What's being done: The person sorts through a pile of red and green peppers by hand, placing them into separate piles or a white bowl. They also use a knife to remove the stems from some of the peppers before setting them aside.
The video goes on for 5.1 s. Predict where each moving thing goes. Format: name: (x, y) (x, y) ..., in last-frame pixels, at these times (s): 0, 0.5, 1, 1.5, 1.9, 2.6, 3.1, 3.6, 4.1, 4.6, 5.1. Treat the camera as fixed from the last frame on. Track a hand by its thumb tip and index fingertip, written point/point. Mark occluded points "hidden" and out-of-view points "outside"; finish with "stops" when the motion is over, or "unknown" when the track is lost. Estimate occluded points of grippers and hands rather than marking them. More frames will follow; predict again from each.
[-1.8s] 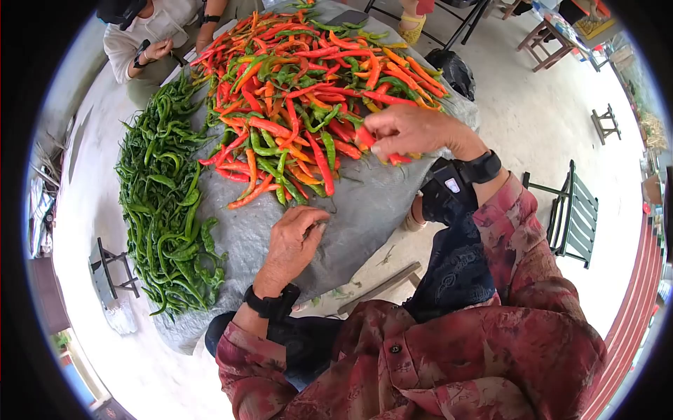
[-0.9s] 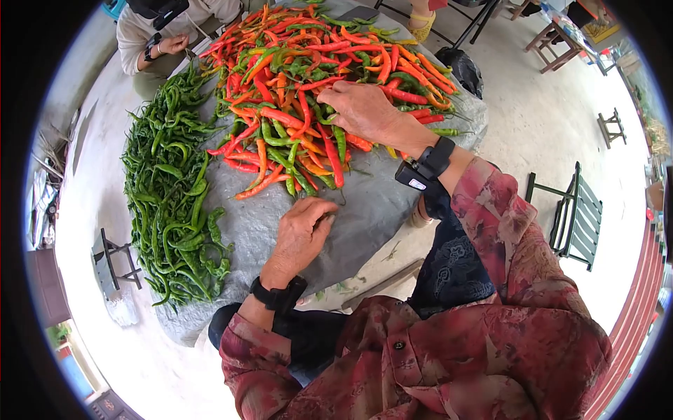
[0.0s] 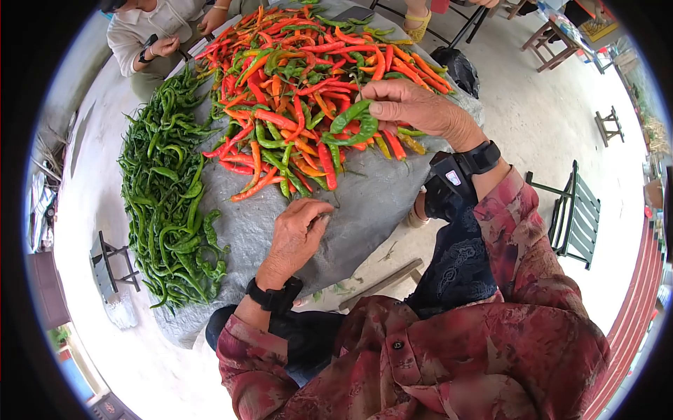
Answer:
long green pepper with stem: (287, 173) (287, 173) (287, 173) (287, 173) (287, 173) (287, 173) (287, 173) (287, 173) (287, 173) (278, 190) (280, 191)
curved green pepper: (355, 136) (412, 68) (407, 82) stops
short green pepper: (348, 115) (416, 40) (428, 49) hidden hidden hidden hidden hidden hidden hidden hidden
left hand: (322, 220)/(328, 209) (323, 218)/(328, 209) (322, 218)/(327, 209) (323, 219)/(329, 210) (324, 218)/(328, 208) (321, 220)/(327, 209) (323, 222)/(326, 212) (323, 222)/(326, 213) (322, 217)/(324, 201) (288, 194)/(300, 188) (289, 197)/(298, 188)
right hand: (367, 106)/(362, 115) (439, 46)/(429, 51) (440, 51)/(442, 44) (404, 45)/(404, 33) (447, 57)/(445, 54) (355, 89)/(344, 75) (307, 121)/(299, 98) (311, 91)/(283, 80) (331, 162)/(318, 159) (329, 194)/(316, 187) (340, 159)/(334, 145)

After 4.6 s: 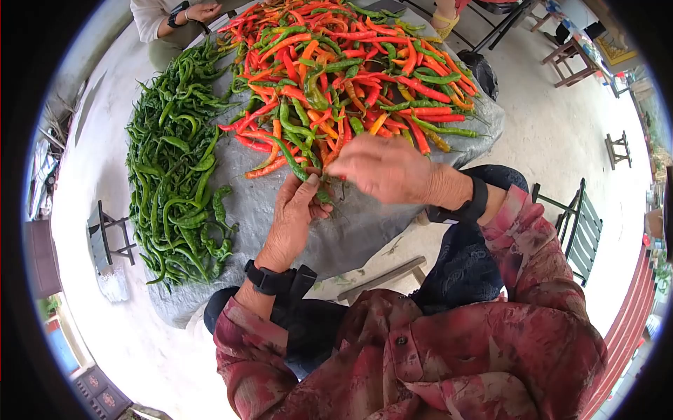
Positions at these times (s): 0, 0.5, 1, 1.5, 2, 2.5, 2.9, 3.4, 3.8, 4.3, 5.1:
long green pepper with stem: (298, 171) (300, 173) (308, 175) (305, 179) (306, 173) (314, 172) stops
yellow-orange pepper: hidden (373, 137) (427, 98) (433, 100) stops
small orange pepper: hidden hidden (333, 165) (329, 169) (421, 67) hidden hidden hidden hidden hidden hidden
thick olive-green pepper: (313, 92) (313, 92) (313, 92) (313, 92) (313, 92) (333, 91) (348, 77) (394, 53) (424, 43) hidden hidden
left hand: (311, 175)/(322, 171) (312, 179)/(321, 171) (324, 186)/(329, 177) (318, 187)/(324, 179) (317, 178)/(328, 171) (328, 184)/(333, 173) (330, 188)/(335, 178) (334, 188)/(339, 178) (334, 189)/(338, 179) (335, 191)/(338, 182) (335, 187)/(338, 176)
right hand: (357, 179)/(345, 171) (372, 145)/(367, 130) (420, 86)/(428, 78) (349, 165)/(344, 156) (422, 40)/(411, 50) (340, 113)/(346, 96) (350, 92)/(344, 94) (390, 67)/(390, 75) (426, 44)/(428, 36) (366, 79)/(348, 49) (371, 166)/(356, 155)

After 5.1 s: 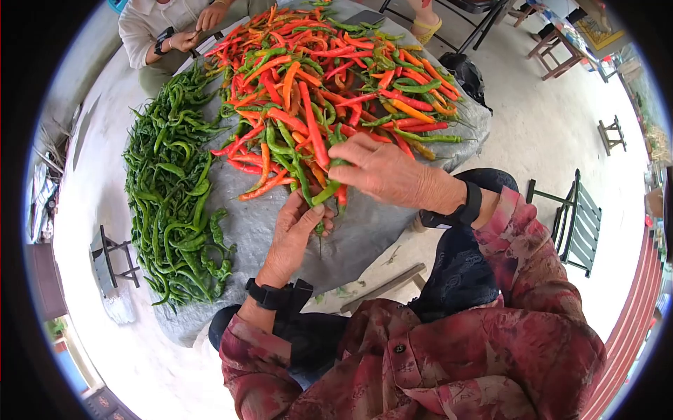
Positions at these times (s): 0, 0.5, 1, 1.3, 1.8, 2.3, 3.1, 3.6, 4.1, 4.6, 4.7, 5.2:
straight red pepper: (317, 136) (328, 145) (328, 145) (328, 145) (328, 145) (328, 145) (328, 145) (327, 151) (416, 41) hidden hidden hidden
wrinkled red pepper: hidden (346, 129) (363, 85) (418, 70) hidden hidden hidden hidden hidden hidden hidden hidden
curved red pepper: hidden hidden hidden hidden (349, 107) (368, 98) (427, 84) (424, 85) hidden hidden hidden hidden
right hand: (355, 182)/(339, 172) (356, 137)/(359, 123) (381, 96)/(379, 83) (430, 75)/(431, 68) (360, 122)/(352, 115) (380, 82)/(379, 77) (432, 70)/(430, 60) (322, 146)/(323, 141) (419, 55)/(422, 40) (432, 55)/(427, 44) (420, 51)/(415, 41) (335, 185)/(330, 172)

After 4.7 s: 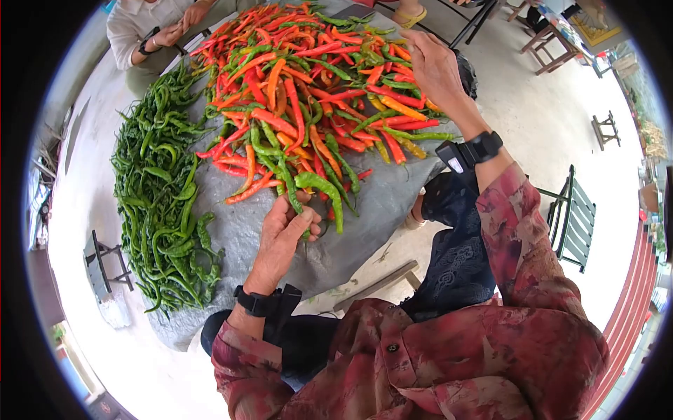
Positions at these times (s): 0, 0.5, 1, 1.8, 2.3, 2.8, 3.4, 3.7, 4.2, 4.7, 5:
bent light green pepper: (325, 187) (311, 185) (388, 59) (383, 72) stops
slender orange pepper: (326, 153) (326, 153) (326, 153) (355, 154) (384, 150) hidden hidden hidden hidden hidden hidden
dark green pepper: hidden hidden hidden hidden hidden hidden hidden (324, 135) (345, 113) hidden hidden
arched green pepper: hidden hidden hidden hidden hidden hidden hidden hidden (336, 144) (330, 140) (321, 141)
right hand: (411, 46)/(405, 35) (322, 187)/(317, 174) (401, 66)/(389, 50) (339, 138)/(345, 140) (364, 138)/(374, 127) (346, 182)/(359, 168) (328, 151)/(334, 133) (321, 150)/(327, 125) (359, 117)/(359, 107) (343, 156)/(351, 147) (337, 148)/(344, 139)

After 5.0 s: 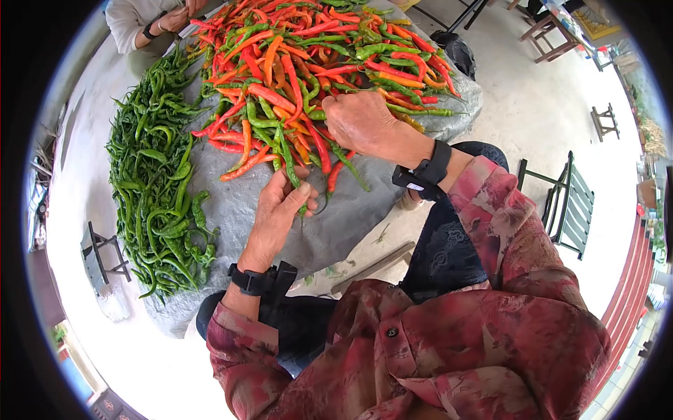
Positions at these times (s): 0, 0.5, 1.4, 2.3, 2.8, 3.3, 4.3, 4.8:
arched green pepper: (319, 114) (428, 84) (415, 85) stops
thin green pepper: (351, 168) (351, 168) (350, 160) (434, 122) (471, 108) hidden hidden hidden
thin red pepper: (336, 171) (336, 171) (343, 176) (407, 56) hidden hidden hidden hidden
long red pepper: (321, 148) (321, 148) (321, 148) (321, 148) (329, 153) (411, 53) (450, 73) (450, 73)
right hand: (334, 121)/(342, 112) (424, 71)/(434, 67) (361, 172)/(368, 160) (417, 58)/(428, 64) (325, 147)/(335, 139) (407, 64)/(412, 64) (463, 71)/(467, 60) (427, 54)/(428, 51)

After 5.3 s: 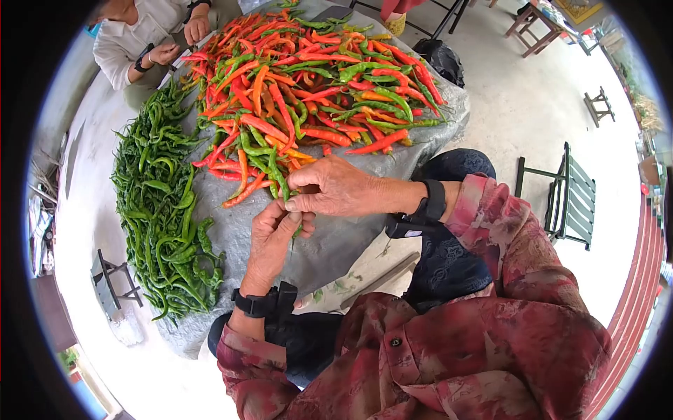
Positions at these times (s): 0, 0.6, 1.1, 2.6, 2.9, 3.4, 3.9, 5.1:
long green pepper with stem: (284, 189) (422, 85) hidden hidden hidden hidden hidden hidden
bright orange pepper: hidden hidden (256, 86) (256, 86) (242, 102) (259, 184) (297, 98) hidden
left hand: (297, 210)/(305, 202) (294, 203)/(299, 196) (292, 205)/(297, 198) (299, 215)/(303, 207) (302, 217)/(303, 209) (268, 203)/(271, 195) (278, 210)/(278, 200) (281, 212)/(278, 200)
right hand: (292, 209)/(304, 195) (414, 61)/(422, 63) (580, 415)/outside (254, 120)/(253, 101) (251, 137)/(251, 120) (287, 200)/(279, 190) (311, 100)/(306, 91) (279, 105)/(266, 93)

